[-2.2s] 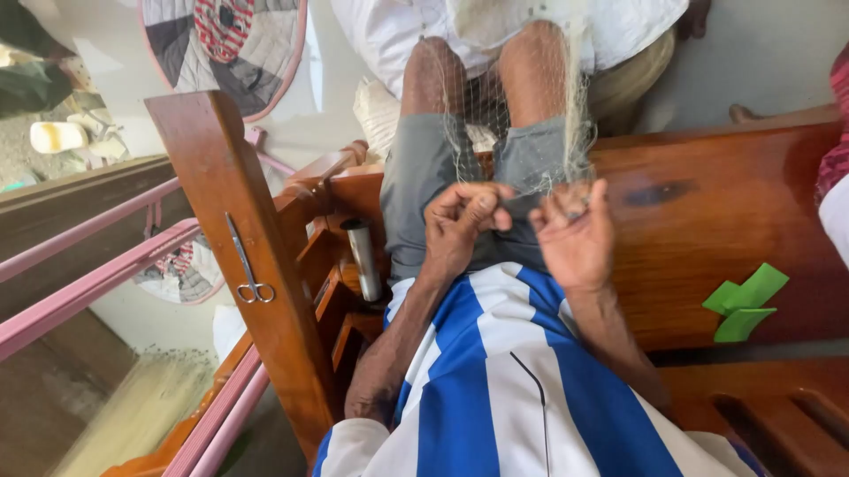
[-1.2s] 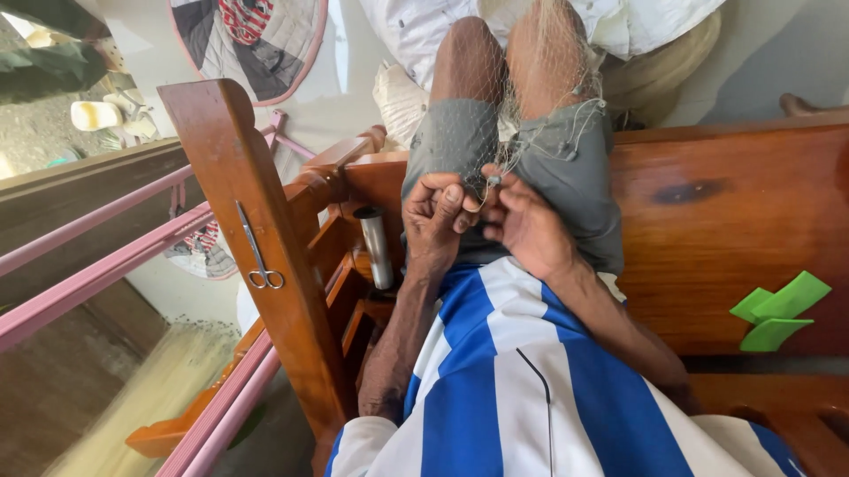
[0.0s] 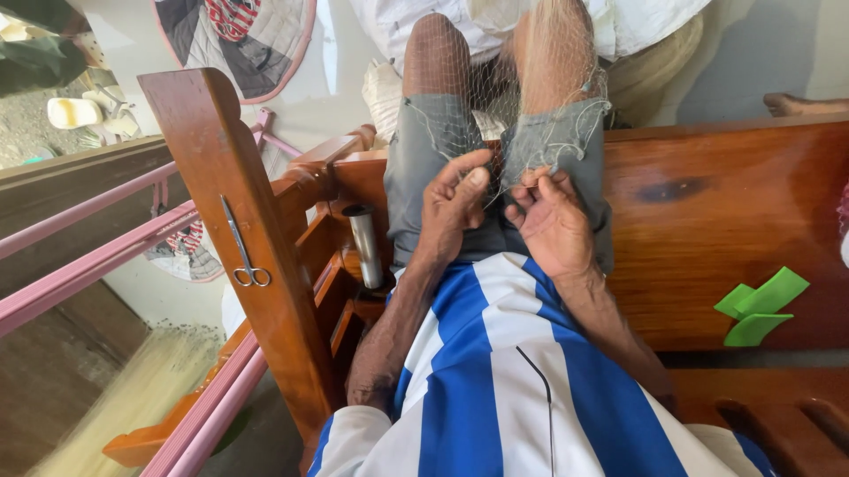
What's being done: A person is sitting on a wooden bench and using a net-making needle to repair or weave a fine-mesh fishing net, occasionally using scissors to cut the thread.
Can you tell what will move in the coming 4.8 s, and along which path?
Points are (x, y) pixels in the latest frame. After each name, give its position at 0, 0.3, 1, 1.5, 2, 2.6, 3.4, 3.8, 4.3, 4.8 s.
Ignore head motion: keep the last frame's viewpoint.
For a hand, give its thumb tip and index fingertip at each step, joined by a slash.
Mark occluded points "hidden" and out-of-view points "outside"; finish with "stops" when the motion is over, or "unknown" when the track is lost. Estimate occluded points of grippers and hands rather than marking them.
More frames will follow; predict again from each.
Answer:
fine-mesh fishing net: (511, 113) (515, 105) (526, 102) (514, 118) (510, 128) (507, 131) (515, 127) (524, 121) (527, 121) (536, 133)
left hand: (480, 173)/(485, 156) (497, 160)/(502, 159) (473, 169)/(472, 162) (514, 210)/(514, 203) (494, 189)/(496, 185) (504, 218)/(503, 208) (467, 183)/(478, 165) (527, 224)/(526, 218) (503, 200)/(497, 192) (507, 218)/(503, 215)
right hand: (544, 181)/(538, 171) (539, 184)/(535, 178) (491, 190)/(490, 177) (520, 188)/(522, 180) (525, 200)/(523, 195) (516, 193)/(514, 198) (555, 199)/(549, 179) (566, 194)/(553, 172) (556, 198)/(543, 176) (551, 203)/(531, 187)

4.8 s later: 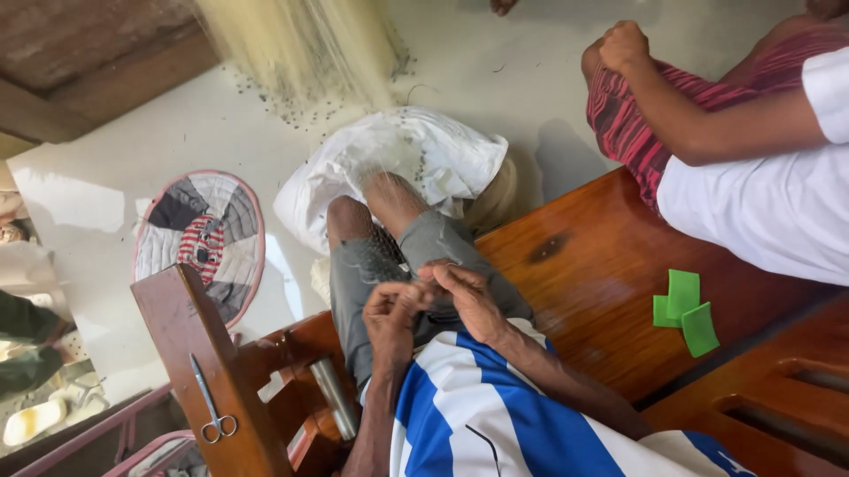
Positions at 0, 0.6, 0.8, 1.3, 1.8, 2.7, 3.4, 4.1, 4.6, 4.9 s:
fine-mesh fishing net: (405, 228) (404, 239) (404, 246) (404, 240) (404, 232) (373, 252) (382, 249) (386, 236) stops
left hand: (413, 287)/(411, 288) (416, 291)/(416, 284) (424, 294)/(423, 284) (409, 276)/(404, 263) (354, 285)/(356, 269) (310, 293)/(315, 278) (338, 280)/(353, 265) (409, 281)/(431, 292) (425, 283)/(436, 294) (405, 279)/(418, 270)
right hand: (439, 267)/(423, 265) (476, 264)/(457, 250) (488, 265)/(467, 253) (499, 261)/(471, 261) (505, 243)/(479, 225) (391, 312)/(381, 263) (403, 290)/(397, 300) (435, 291)/(436, 299) (429, 310)/(433, 315) (435, 299)/(434, 308)

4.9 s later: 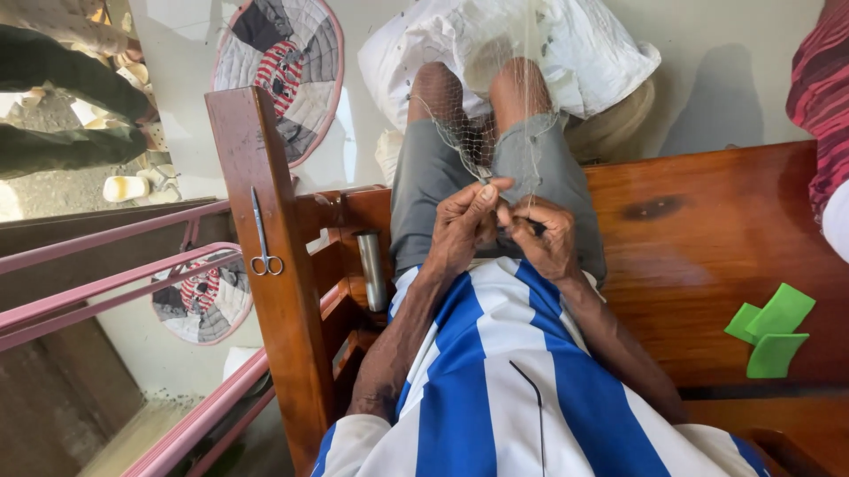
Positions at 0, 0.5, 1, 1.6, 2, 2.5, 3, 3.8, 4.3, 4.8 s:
fine-mesh fishing net: (494, 133) (500, 135) (462, 137) (491, 152) (491, 127) (492, 156) (461, 152) (480, 133) (483, 119) (446, 153)
left hand: (491, 188)/(509, 182) (521, 205)/(515, 229) (395, 193)/(407, 178) (413, 187)/(424, 172) (362, 169)/(374, 150) (440, 193)/(470, 219) (382, 304)/(427, 275) (444, 197)/(458, 217) (462, 216)/(489, 180) (293, 293)/(284, 253)
right hand: (513, 220)/(508, 229) (515, 208)/(510, 237) (543, 140)/(527, 129) (578, 168)/(564, 161) (606, 124)/(599, 114) (528, 224)/(517, 212) (568, 60)/(563, 55) (514, 218)/(499, 171) (542, 188)/(527, 157) (609, 50)/(604, 31)

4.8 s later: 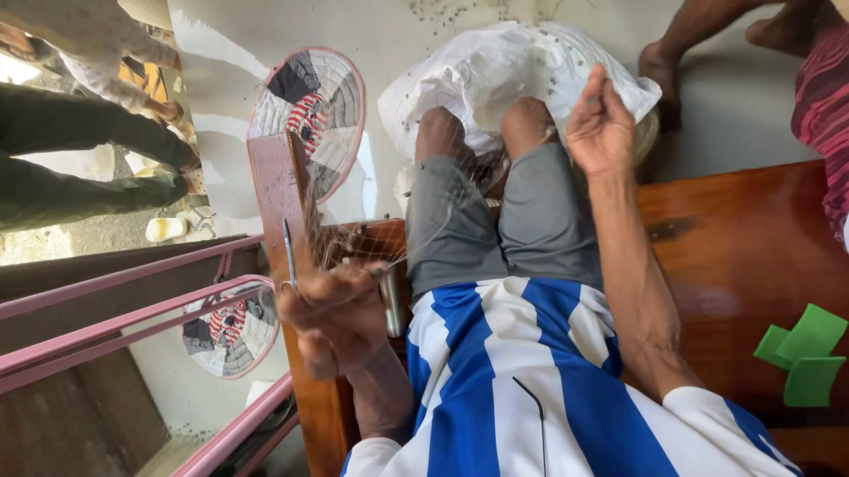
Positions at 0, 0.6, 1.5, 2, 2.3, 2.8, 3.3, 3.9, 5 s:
fine-mesh fishing net: (458, 179) (547, 161) (497, 168) (497, 181) (546, 159) (513, 183) (492, 175) stops
left hand: (321, 304)/(314, 266) (384, 204)/(374, 187) (492, 231)/(512, 190) (310, 310)/(344, 276) (306, 235)/(311, 195) (471, 238)/(501, 241) (429, 252)/(451, 245) (447, 272)/(456, 262) (399, 276)/(418, 261)
right hand: (606, 83)/(600, 67) (755, 202)/(747, 171) (542, 220)/(530, 205) (678, 89)/(680, 74) outside (551, 278)/(527, 246) (523, 205)/(516, 208) (531, 195)/(524, 205) (520, 190)/(488, 215)

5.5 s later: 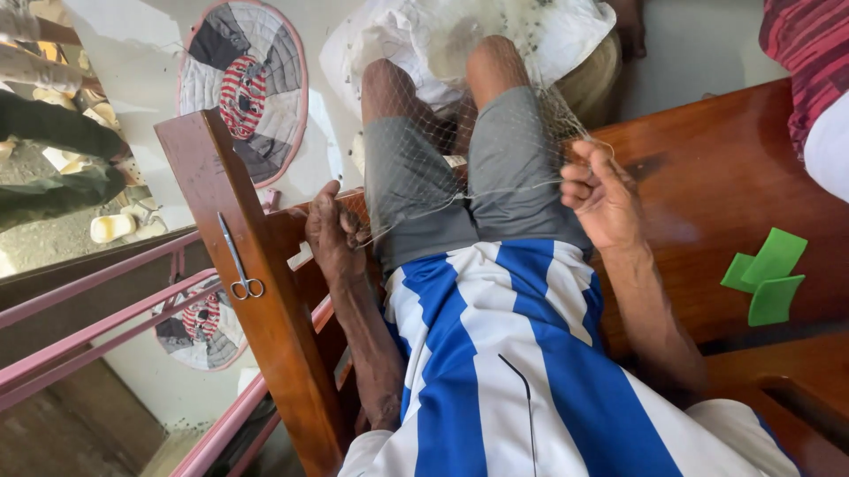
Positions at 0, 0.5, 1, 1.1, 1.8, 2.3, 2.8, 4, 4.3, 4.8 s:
fine-mesh fishing net: (471, 146) (474, 155) (466, 157) (466, 156) (462, 152) (464, 165) (553, 155) (464, 150) (451, 130) (479, 163)
left hand: (325, 197)/(335, 184) (305, 214)/(306, 195) (313, 217)/(324, 198) (318, 215)/(328, 196) (449, 215)/(478, 209) (361, 378)/(361, 357) (282, 230)/(290, 205) (309, 201)/(309, 186) (415, 201)/(446, 205) (419, 365)/(474, 341)
right hand: (600, 156)/(579, 142) (627, 161)/(607, 159) (638, 154)/(620, 154) (641, 153)/(624, 151) (529, 201)/(513, 193) (562, 89)/(527, 76) (731, 170)/(742, 176) (641, 192)/(606, 165) (505, 177)/(486, 138) (573, 126)/(558, 113)

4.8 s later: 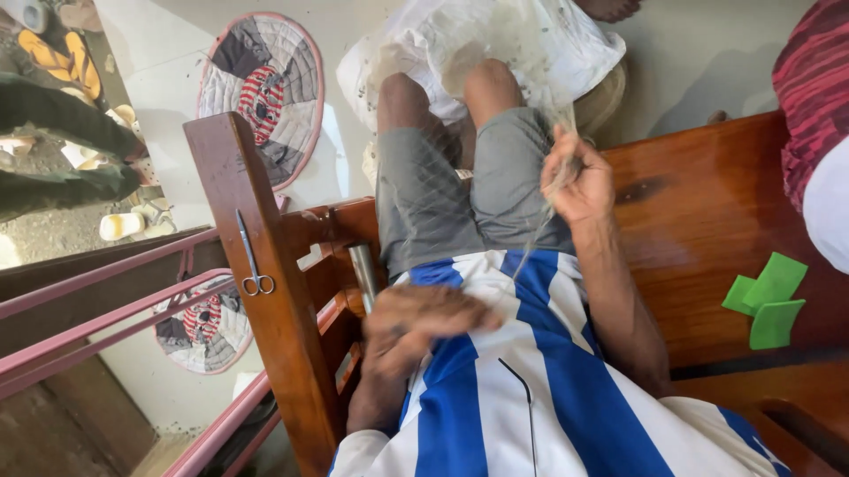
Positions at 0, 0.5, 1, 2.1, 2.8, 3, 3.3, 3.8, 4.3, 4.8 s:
fine-mesh fishing net: (484, 166) (474, 162) (465, 156) (477, 162) (484, 169) (472, 173) (489, 168) (483, 170) (485, 150) (468, 167)
left hand: (419, 343)/(472, 324) (346, 223)/(353, 189) (369, 201)/(375, 181) (483, 245)/(491, 219) (437, 258)/(452, 194) (370, 283)/(378, 204) (355, 276)/(360, 204) (356, 271)/(361, 206) (364, 211)/(355, 190) (406, 225)/(425, 202)
right hand: (575, 139)/(561, 126) (538, 216)/(510, 182) (546, 184)/(532, 193) (567, 190)/(551, 172) (508, 239)/(481, 226) (556, 214)/(534, 202) (628, 201)/(619, 193) (625, 202)/(618, 220) (606, 222)/(577, 207) (547, 202)/(521, 205)

